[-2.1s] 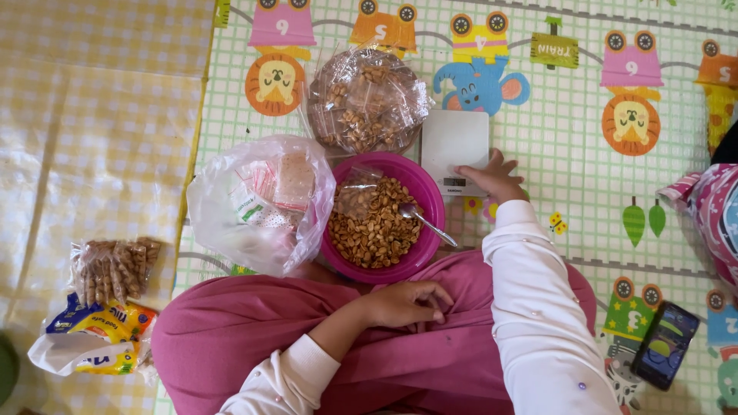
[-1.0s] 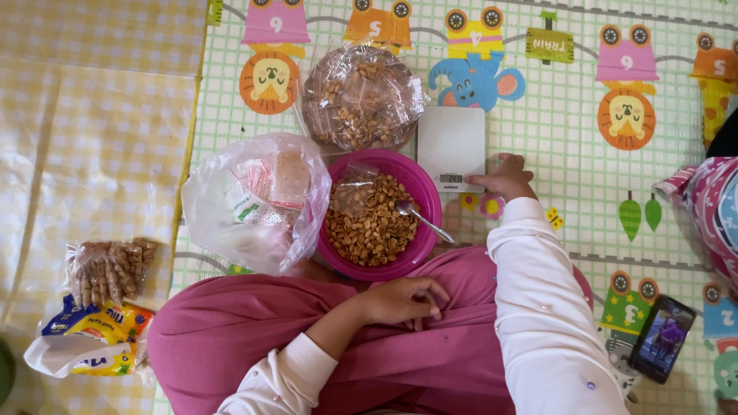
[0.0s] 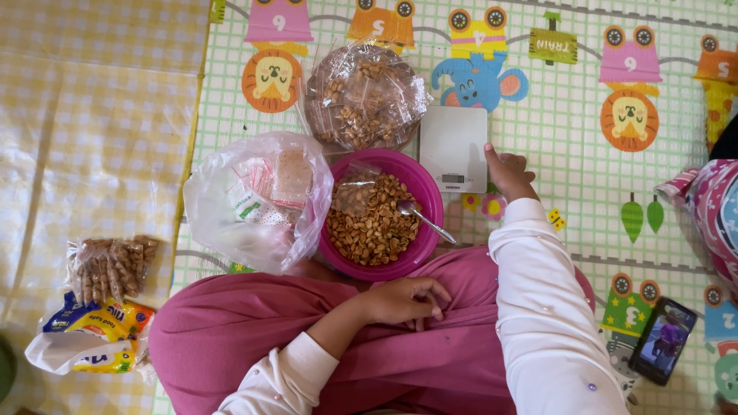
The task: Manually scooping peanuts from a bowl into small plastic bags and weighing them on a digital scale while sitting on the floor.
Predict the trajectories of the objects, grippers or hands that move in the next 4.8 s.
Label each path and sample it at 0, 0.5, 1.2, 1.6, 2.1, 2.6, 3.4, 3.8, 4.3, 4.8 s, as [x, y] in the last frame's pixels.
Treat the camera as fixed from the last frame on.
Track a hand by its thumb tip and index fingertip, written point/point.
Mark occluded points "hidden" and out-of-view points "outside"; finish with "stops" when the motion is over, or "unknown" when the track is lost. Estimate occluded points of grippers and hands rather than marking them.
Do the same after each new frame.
small clear zip bag: [356, 188] [356, 188] [356, 188] [352, 192] [347, 197] [344, 203] [343, 213] [372, 212] [386, 220] [364, 212]
left hand: [433, 312]/[447, 300] [435, 303]/[447, 296] [291, 218]/[294, 207] [289, 215]/[292, 206] [271, 217]/[268, 209] [253, 220]/[240, 211] [262, 213]/[253, 204] [315, 217]/[310, 202] [373, 240]/[378, 223] [356, 219]/[359, 214]
right hand: [487, 143]/[502, 158] [499, 136]/[511, 141] [389, 199]/[388, 183] [377, 189]/[374, 177] [364, 195]/[364, 177] [359, 194]/[357, 178] [350, 198]/[343, 186] [389, 199]/[378, 187] [420, 226]/[420, 196] [412, 223]/[409, 198]

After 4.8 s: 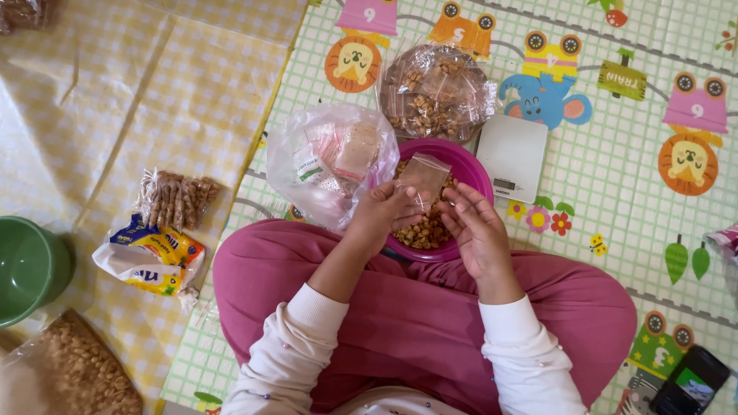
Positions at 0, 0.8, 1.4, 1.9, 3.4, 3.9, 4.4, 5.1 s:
small clear zip bag: [421, 184] [441, 193] [453, 190] [438, 196] [433, 211] [430, 208] [439, 214] [429, 209]
left hand: [411, 190]/[414, 188] [424, 197]/[429, 195] [421, 195]/[419, 189] [412, 191]/[408, 183] [438, 237]/[440, 182] [434, 228]/[434, 183] [445, 233]/[433, 180] [409, 193]/[406, 176]
right hand: [462, 205]/[462, 184] [452, 202]/[455, 187] [456, 204]/[462, 191] [467, 198]/[465, 187] [435, 214]/[439, 198] [444, 209]/[443, 199] [447, 220]/[448, 209] [459, 218]/[464, 207]

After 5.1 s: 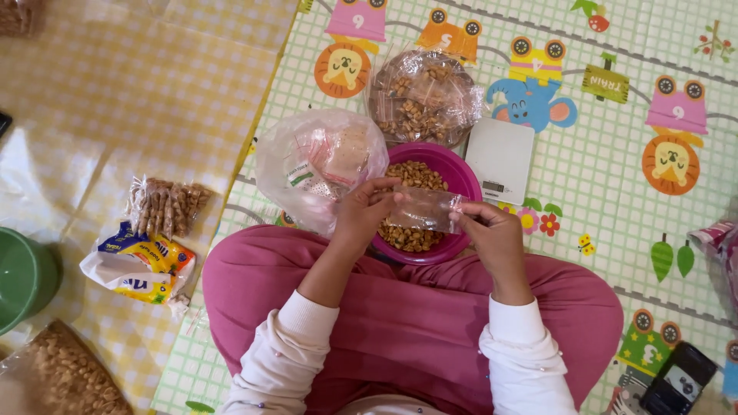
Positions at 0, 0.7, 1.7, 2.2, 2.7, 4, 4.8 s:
small clear zip bag: [422, 210] [429, 223] [369, 176] [364, 187] [362, 186] [366, 177] [357, 181]
small metal spoon: hidden hidden [462, 211] [464, 204] [452, 187] [448, 182] [431, 174]
left hand: [402, 195]/[399, 178] [435, 237]/[436, 197] [373, 172]/[364, 152] [342, 166]/[352, 152] [335, 167]/[360, 150] [338, 170]/[342, 149] [323, 158]/[339, 142]
right hand: [452, 219]/[457, 207] [425, 226]/[428, 217] [478, 223]/[490, 208] [473, 219]/[475, 211] [475, 184]/[465, 180] [469, 179]/[459, 173] [452, 171]/[441, 173]

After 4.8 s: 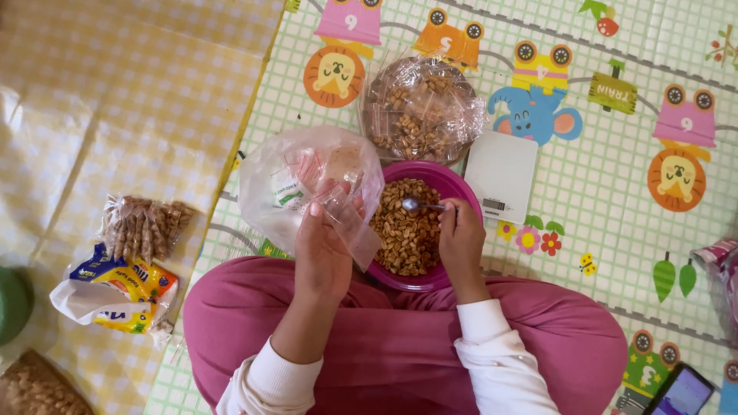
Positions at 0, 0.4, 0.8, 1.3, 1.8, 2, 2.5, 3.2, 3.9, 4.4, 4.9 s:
small clear zip bag: [351, 228] [347, 223] [347, 222] [367, 221] [397, 244] [398, 238] [404, 233] [374, 224] [364, 221] stops
small metal spoon: [430, 206] [422, 206] [423, 208] [443, 200] [470, 221] [470, 227] [469, 238] [479, 218] [421, 224] [424, 221] [427, 214]
left hand: [312, 207]/[330, 181] [308, 203]/[328, 180] [299, 202]/[321, 176] [351, 203]/[352, 179] [410, 240]/[404, 207] [418, 249]/[407, 210] [420, 244]/[413, 215] [391, 217]/[379, 193] [355, 206]/[350, 194] [351, 207]/[353, 190] [349, 210]/[346, 185]
right hand: [453, 205]/[441, 205] [448, 205]/[437, 205] [453, 206]/[443, 204] [481, 204]/[467, 200] [521, 228]/[507, 224] [523, 235]/[509, 230] [515, 241]/[497, 236] [526, 238]/[508, 229] [437, 222]/[429, 223] [456, 216]/[445, 214] [451, 214]/[441, 211]

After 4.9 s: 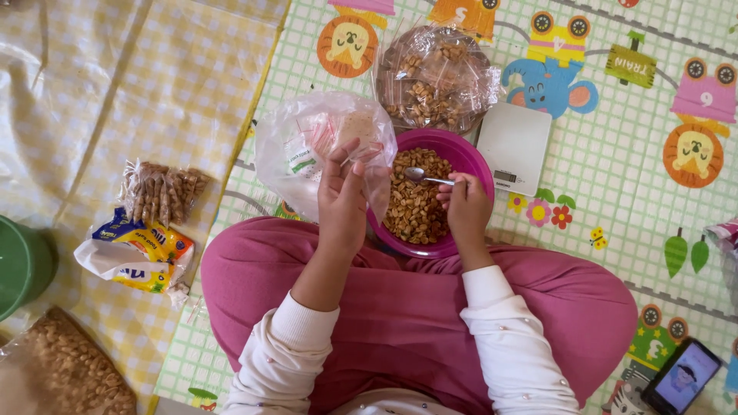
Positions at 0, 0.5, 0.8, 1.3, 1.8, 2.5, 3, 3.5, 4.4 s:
small clear zip bag: [372, 179] [368, 178] [368, 178] [368, 178] [364, 176] [357, 176] [404, 183] [408, 185] [369, 171]
small metal spoon: [435, 179] [431, 179] [430, 177] [423, 179] [420, 178] [436, 174] [482, 176] [450, 191] [449, 172]
left hand: [359, 162]/[356, 139] [353, 162]/[349, 139] [351, 162]/[349, 139] [350, 163]/[348, 141] [345, 162]/[344, 143] [334, 162]/[343, 133] [419, 190]/[408, 151] [427, 192]/[420, 157] [351, 153]/[358, 131]
right hand: [460, 178]/[449, 177] [449, 180]/[441, 178] [450, 180]/[440, 177] [451, 180]/[439, 177] [447, 181]/[437, 176] [467, 183]/[453, 175] [529, 188]/[514, 179] [482, 199]/[463, 193] [471, 175]/[461, 172]

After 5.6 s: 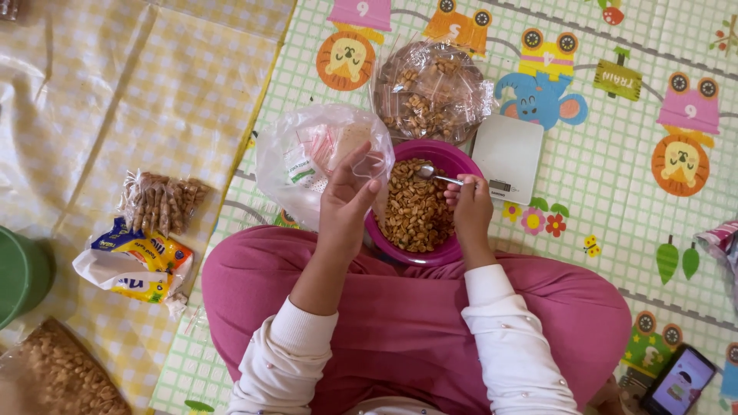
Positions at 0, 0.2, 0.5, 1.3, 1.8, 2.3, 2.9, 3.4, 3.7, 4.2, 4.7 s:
small clear zip bag: [372, 182] [371, 181] [366, 181] [375, 181] [405, 188] [402, 179] [362, 170] [365, 173] [366, 174] [366, 174] [386, 178]
small metal spoon: [445, 179] [439, 175] [436, 176] [452, 171] [472, 190] [450, 201] [436, 178] [436, 179] [433, 178] [431, 180] [454, 170]
left hand: [382, 182]/[367, 143] [379, 183]/[363, 143] [363, 179]/[362, 146] [376, 179]/[379, 149] [428, 203]/[412, 159] [418, 191]/[403, 149] [374, 168]/[354, 138] [380, 173]/[359, 140] [381, 173]/[360, 140] [375, 174]/[360, 139] [390, 181]/[388, 144]
right hand: [471, 177]/[459, 177] [457, 176]/[447, 177] [452, 178]/[443, 178] [487, 176]/[472, 173] [522, 191]/[504, 191] [473, 198]/[458, 194] [453, 178]/[447, 178] [465, 181]/[454, 178] [456, 181]/[446, 177] [459, 183]/[448, 180] [486, 175]/[472, 170]

